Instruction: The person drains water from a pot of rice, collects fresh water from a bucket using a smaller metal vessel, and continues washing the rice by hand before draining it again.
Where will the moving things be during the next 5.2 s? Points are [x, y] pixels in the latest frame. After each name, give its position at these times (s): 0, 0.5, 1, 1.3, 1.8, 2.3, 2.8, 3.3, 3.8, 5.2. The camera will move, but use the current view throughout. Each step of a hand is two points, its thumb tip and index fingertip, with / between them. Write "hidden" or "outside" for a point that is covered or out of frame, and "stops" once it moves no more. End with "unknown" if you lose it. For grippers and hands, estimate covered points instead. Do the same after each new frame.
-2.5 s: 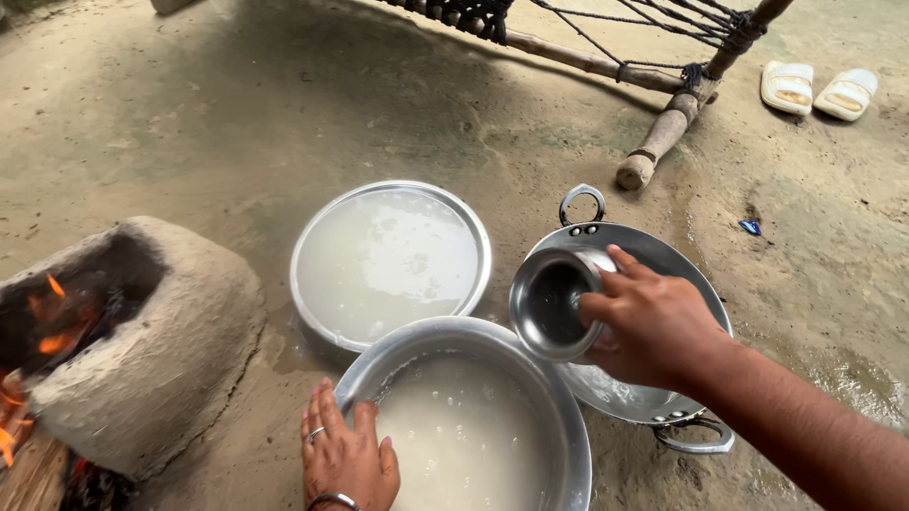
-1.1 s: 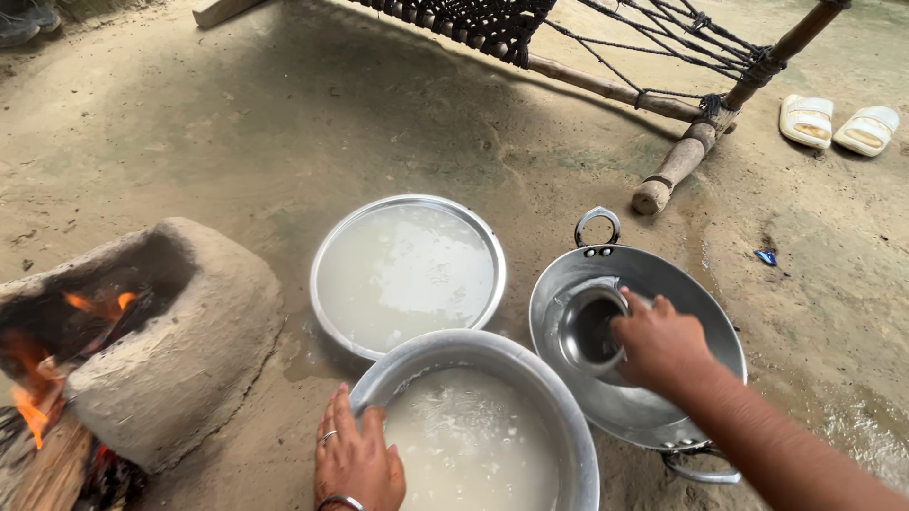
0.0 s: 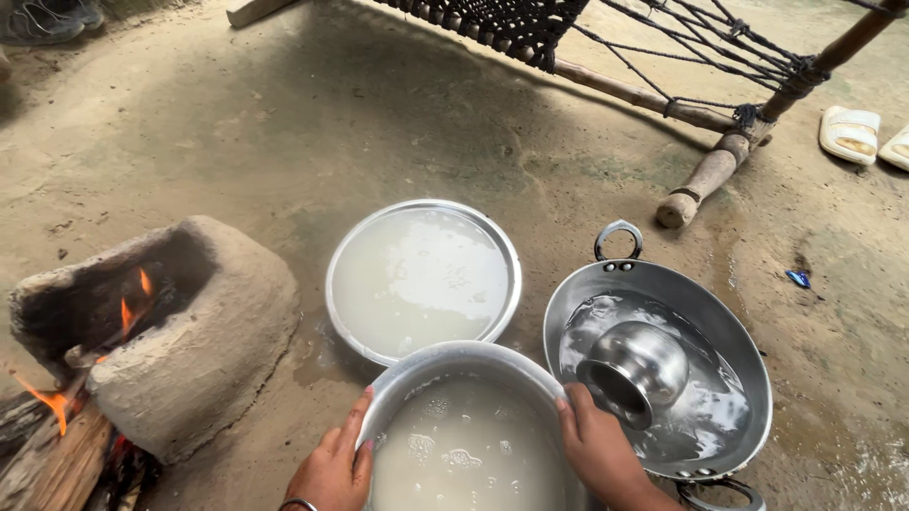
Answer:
aluminium pot of rice: [469, 440] [458, 428] [383, 383] [310, 351] [174, 324] [157, 312] [156, 293] [163, 274] [176, 264] [156, 355]
left hand: [366, 449]/[364, 388] [349, 442]/[353, 378] [242, 381]/[241, 309] [132, 343]/[120, 262] outside outside outside outside outside [21, 291]/outside
right hand: [559, 405]/[564, 397] [558, 400]/[564, 389] [491, 310]/[498, 308] [414, 247]/[427, 242] [276, 201]/[300, 204] [241, 193]/[264, 196] [229, 181]/[252, 184] [217, 161]/[241, 164] [212, 149]/[234, 148] [86, 294]/[90, 213]

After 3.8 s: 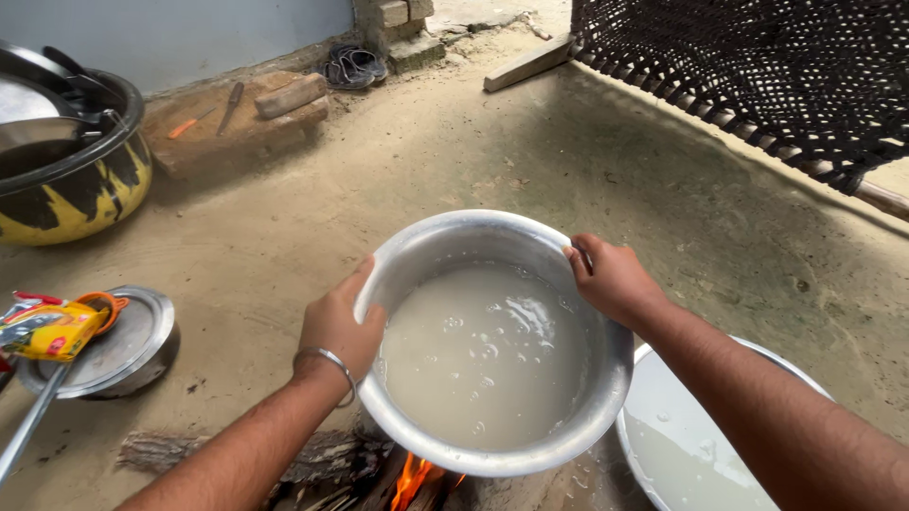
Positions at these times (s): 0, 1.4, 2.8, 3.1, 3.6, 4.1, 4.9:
aluminium pot of rice: [490, 342] [467, 443] stops
left hand: [376, 311]/[366, 260] [431, 361]/[396, 287] [437, 490]/[398, 387] [313, 475]/[276, 378] [74, 491]/[38, 395] outside outside
right hand: [567, 252]/[571, 249] [506, 392]/[520, 314] [492, 455]/[514, 378] [389, 460]/[411, 382] [159, 449]/[182, 368] outside/[10, 331] outside

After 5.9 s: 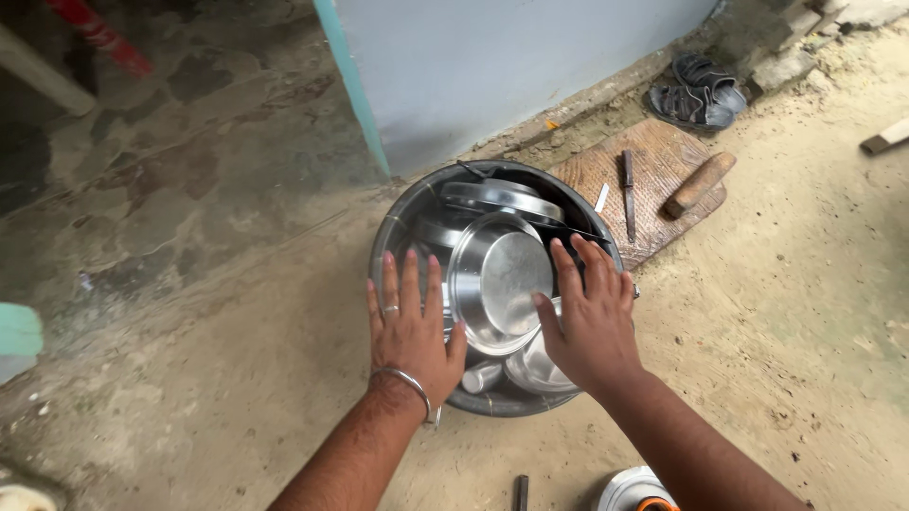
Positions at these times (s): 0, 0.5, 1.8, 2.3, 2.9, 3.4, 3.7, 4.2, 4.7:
metal spatula: hidden hidden hidden [491, 223] [531, 278] [663, 388] [772, 455] outside outside
left hand: [460, 325]/[429, 257] [480, 294]/[454, 231] [497, 264]/[508, 209] [496, 242]/[476, 246] [510, 255]/[512, 257] [636, 340]/[627, 349] [741, 401]/[725, 405] outside outside
right hand: [537, 298]/[559, 243] [544, 277]/[559, 225] [529, 261]/[522, 253] [503, 235]/[515, 222] [540, 313]/[598, 256] [659, 448]/[667, 453] outside outside outside

